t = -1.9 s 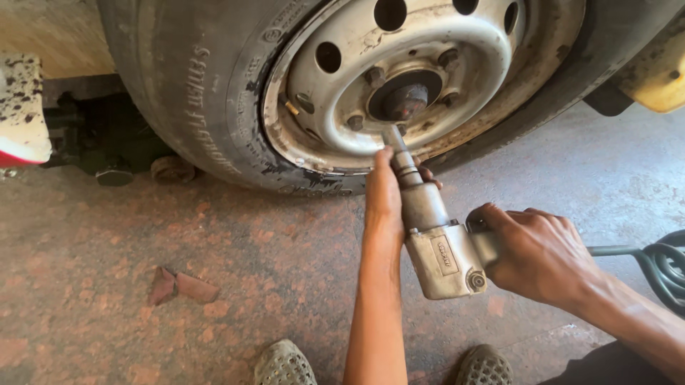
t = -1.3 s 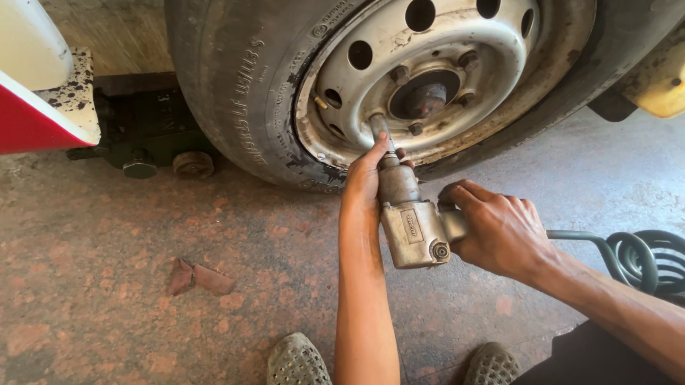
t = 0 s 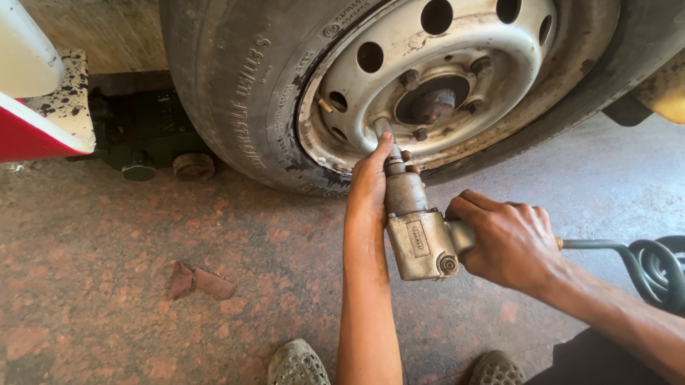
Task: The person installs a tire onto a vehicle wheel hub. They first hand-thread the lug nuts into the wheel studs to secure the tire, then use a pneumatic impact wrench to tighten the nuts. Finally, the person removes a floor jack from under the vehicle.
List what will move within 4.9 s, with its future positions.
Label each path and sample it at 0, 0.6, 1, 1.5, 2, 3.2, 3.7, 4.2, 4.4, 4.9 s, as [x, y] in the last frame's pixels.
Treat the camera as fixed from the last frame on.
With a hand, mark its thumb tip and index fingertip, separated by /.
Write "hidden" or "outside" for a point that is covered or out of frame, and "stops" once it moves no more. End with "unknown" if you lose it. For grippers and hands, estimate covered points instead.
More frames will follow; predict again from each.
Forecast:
silver pneumatic impact wrench: [420, 230] [494, 234] [505, 217] [505, 222] [504, 219] [494, 226] stops
tire on silver steel rim: [430, 97] [430, 97] [430, 97] [430, 97] [430, 97] [439, 106] [438, 102] [445, 102] stops
left hand: [388, 132]/[402, 151] [448, 144]/[472, 151] [466, 129]/[478, 142] [467, 125]/[484, 144] [472, 126]/[479, 144] [457, 138]/[472, 151] [457, 129]/[469, 149] [452, 129]/[467, 151] stops
right hand: [474, 247]/[449, 209] [546, 258]/[525, 214] [562, 234]/[537, 195] [570, 234]/[538, 201] [574, 236]/[540, 204] [553, 239]/[530, 202] [551, 236]/[529, 206] [552, 228]/[527, 205] stops

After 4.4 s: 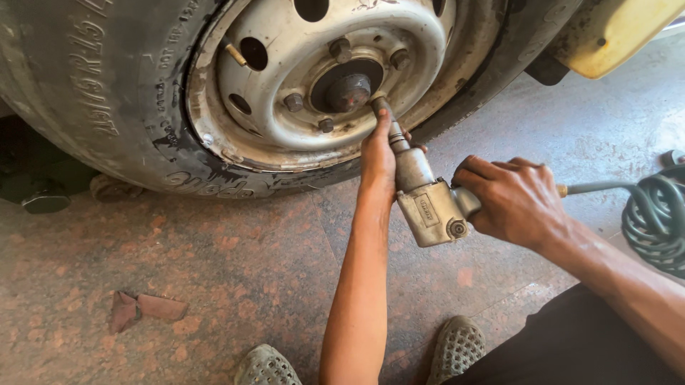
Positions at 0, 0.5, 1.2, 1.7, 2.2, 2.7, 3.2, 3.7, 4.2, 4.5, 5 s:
silver pneumatic impact wrench: [427, 201] [429, 201] [428, 198] [427, 202] [442, 206] [479, 181] [468, 185] [467, 182] [462, 186] [462, 186] [451, 190]
tire on silver steel rim: [346, 86] [346, 86] [346, 86] [346, 86] [346, 86] [346, 86] [346, 86] [366, 86] [365, 89] [367, 87] [370, 84]
left hand: [382, 110]/[402, 131] [381, 109]/[400, 132] [384, 104]/[400, 127] [383, 102]/[398, 126] [389, 106]/[407, 128] [424, 81]/[445, 101] [407, 89]/[440, 103] [409, 84]/[433, 103] [411, 87]/[430, 105] [409, 90]/[431, 112] [410, 93]/[426, 116]
right hand: [487, 202]/[463, 181] [485, 202]/[462, 180] [489, 201]/[461, 178] [482, 199]/[460, 177] [485, 204]/[471, 175] [518, 185]/[521, 153] [510, 166]/[510, 154] [510, 169]/[506, 154] [506, 171]/[503, 158] [505, 175]/[504, 163] [490, 184]/[489, 171]

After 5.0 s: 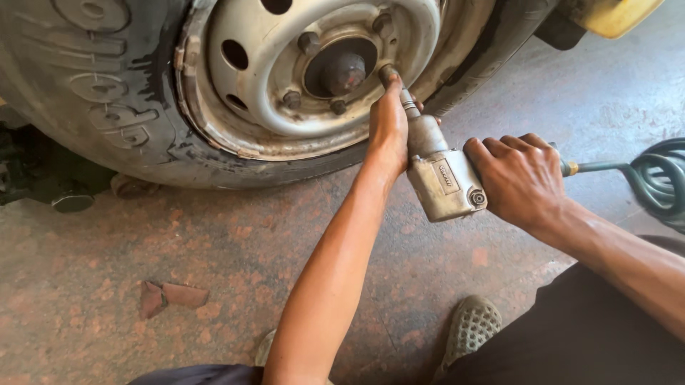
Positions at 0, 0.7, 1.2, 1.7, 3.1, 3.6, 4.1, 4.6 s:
silver pneumatic impact wrench: [440, 173] [438, 180] [431, 182] [475, 153] [461, 161] [456, 165] [450, 164] [448, 170]
tire on silver steel rim: [339, 66] [350, 64] [358, 56] [348, 55] [356, 62] stops
left hand: [393, 73]/[412, 97] [395, 85]/[406, 107] [395, 87]/[405, 110] [413, 54]/[431, 69] [407, 58]/[425, 79] [406, 61]/[420, 85] [407, 67]/[416, 89] [406, 75]/[415, 96]
right hand: [479, 165]/[478, 152] [479, 170]/[475, 158] [474, 176]/[469, 156] [512, 156]/[507, 124] [503, 142]/[502, 131] [502, 146]/[495, 134] [493, 147]/[490, 139] [488, 153]/[484, 144]

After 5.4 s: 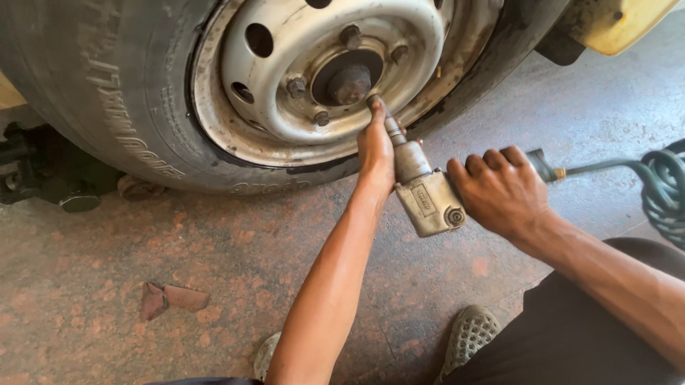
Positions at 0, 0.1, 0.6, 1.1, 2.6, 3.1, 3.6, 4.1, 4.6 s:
silver pneumatic impact wrench: [425, 192] [424, 196] [440, 187] [433, 179] [433, 181] [429, 190] [441, 182] [431, 185] [427, 194]
tire on silver steel rim: [346, 76] [349, 77] [333, 76] [332, 79] [329, 86] [340, 78] [339, 70] [343, 74] [354, 74]
left hand: [376, 101]/[395, 124] [376, 103]/[394, 126] [386, 95]/[408, 106] [377, 88]/[399, 104] [382, 94]/[404, 110] [383, 98]/[396, 117] [390, 91]/[410, 101] [376, 98]/[406, 109] [373, 104]/[399, 119]
right hand: [465, 183]/[465, 170] [462, 186]/[462, 170] [480, 186]/[477, 162] [470, 163]/[467, 152] [471, 171]/[467, 157] [468, 183]/[465, 171] [481, 186]/[473, 162] [471, 180]/[469, 159] [465, 183]/[463, 167]

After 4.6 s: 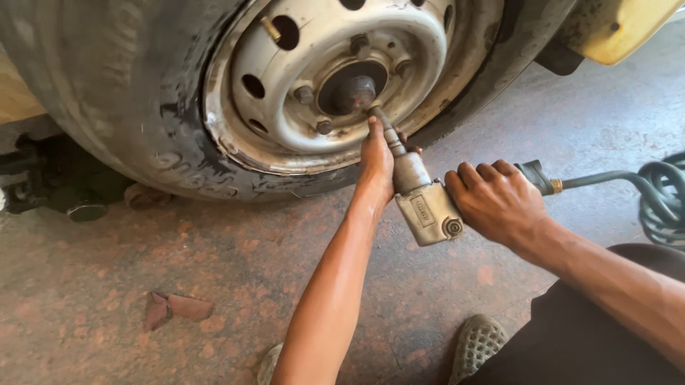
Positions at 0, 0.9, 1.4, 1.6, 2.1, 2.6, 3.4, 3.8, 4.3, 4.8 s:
silver pneumatic impact wrench: [424, 203] [435, 189] [444, 166] [442, 167] [436, 166] [437, 173] [392, 174] [386, 183] [362, 198] [375, 198]
tire on silver steel rim: [351, 87] [341, 92] [335, 85] [335, 85] [335, 85] [335, 85] [339, 74] [338, 65] [351, 70] [351, 70]
left hand: [370, 113]/[395, 128] [387, 101]/[409, 115] [374, 63]/[405, 74] [365, 72]/[401, 74] [367, 59]/[395, 81] [350, 80]/[384, 88] [321, 55]/[355, 75] [312, 101]/[343, 102] [295, 106]/[322, 121] [311, 107]/[341, 118]
right hand: [461, 192]/[459, 176] [475, 180]/[476, 168] [491, 156]/[482, 129] [487, 158]/[477, 128] [481, 151]/[471, 129] [475, 168]/[469, 138] [435, 169]/[425, 136] [428, 189]/[416, 146] [401, 203]/[390, 164] [410, 201]/[406, 165]

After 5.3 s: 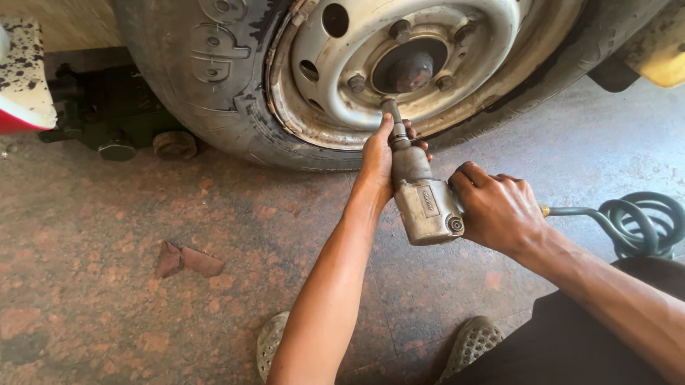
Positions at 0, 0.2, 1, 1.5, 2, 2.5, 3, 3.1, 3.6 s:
silver pneumatic impact wrench: [424, 201] [423, 204] [433, 232] hidden hidden hidden hidden hidden [181, 164]
small reddish-brown rag: [186, 260] [186, 260] [186, 260] [186, 260] [186, 260] outside outside outside hidden
left hand: [386, 116]/[408, 127] [385, 116]/[406, 128] [391, 155]/[403, 172] [207, 214]/[216, 215] outside outside outside outside outside
right hand: [461, 212]/[458, 179] [458, 212]/[456, 184] [475, 235]/[443, 201] unknown

